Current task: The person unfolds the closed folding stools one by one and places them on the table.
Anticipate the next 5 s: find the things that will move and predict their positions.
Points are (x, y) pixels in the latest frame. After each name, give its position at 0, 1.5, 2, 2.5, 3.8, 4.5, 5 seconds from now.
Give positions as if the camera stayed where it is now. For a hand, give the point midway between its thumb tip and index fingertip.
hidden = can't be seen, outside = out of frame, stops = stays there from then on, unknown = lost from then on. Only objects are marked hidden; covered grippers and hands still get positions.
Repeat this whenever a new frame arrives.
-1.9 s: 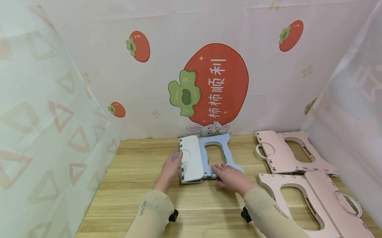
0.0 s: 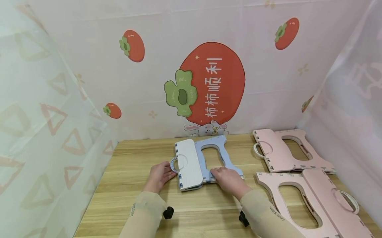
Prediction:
left hand: (167, 165) (168, 167) (167, 164) (165, 162) (165, 156) (166, 154) (167, 153)

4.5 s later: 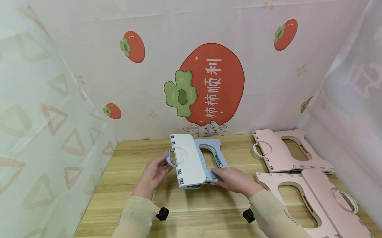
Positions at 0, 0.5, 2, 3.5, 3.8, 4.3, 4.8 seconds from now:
left hand: (166, 154) (167, 153) (171, 148) (175, 140) (176, 139) (177, 139) (179, 137)

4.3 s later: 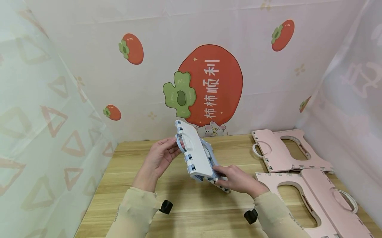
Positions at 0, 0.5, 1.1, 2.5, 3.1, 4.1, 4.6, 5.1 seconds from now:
left hand: (175, 140) (178, 137) (179, 135) (184, 133) (187, 132) (191, 130) (189, 130) (181, 134)
right hand: (210, 178) (208, 178) (207, 178) (203, 181) (202, 182) (199, 185) stops

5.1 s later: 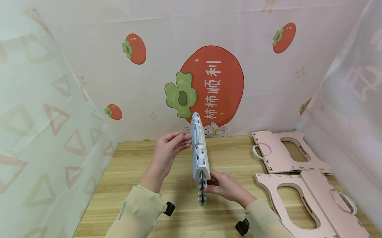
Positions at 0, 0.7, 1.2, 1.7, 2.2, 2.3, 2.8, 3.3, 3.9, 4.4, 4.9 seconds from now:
left hand: (183, 134) (187, 161) (193, 171) (196, 179) (198, 182) (199, 182) (198, 182) (197, 182) (195, 183) (192, 184) (191, 184)

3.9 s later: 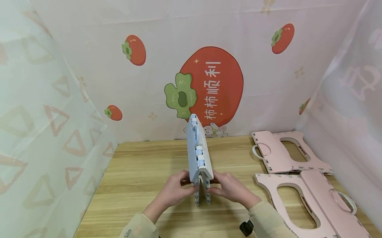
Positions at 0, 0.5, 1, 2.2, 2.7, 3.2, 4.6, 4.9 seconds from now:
left hand: (195, 183) (192, 184) (191, 184) (187, 184) (185, 184) (184, 183) (179, 183) (178, 183)
right hand: (202, 183) (202, 183) (204, 183) (206, 183) (208, 183) (209, 182) stops

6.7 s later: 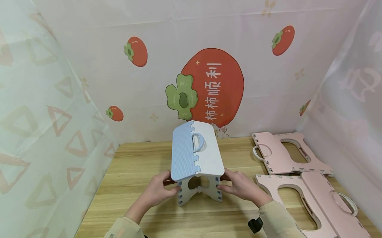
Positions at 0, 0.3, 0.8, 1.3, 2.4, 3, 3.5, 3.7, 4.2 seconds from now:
left hand: (176, 184) (176, 184) (176, 184) (176, 183) (175, 184) (176, 183) (174, 183) (168, 177) (159, 160)
right hand: (214, 180) (214, 180) (214, 180) (214, 179) (214, 179) (214, 178) (219, 179) (223, 175) (228, 163)

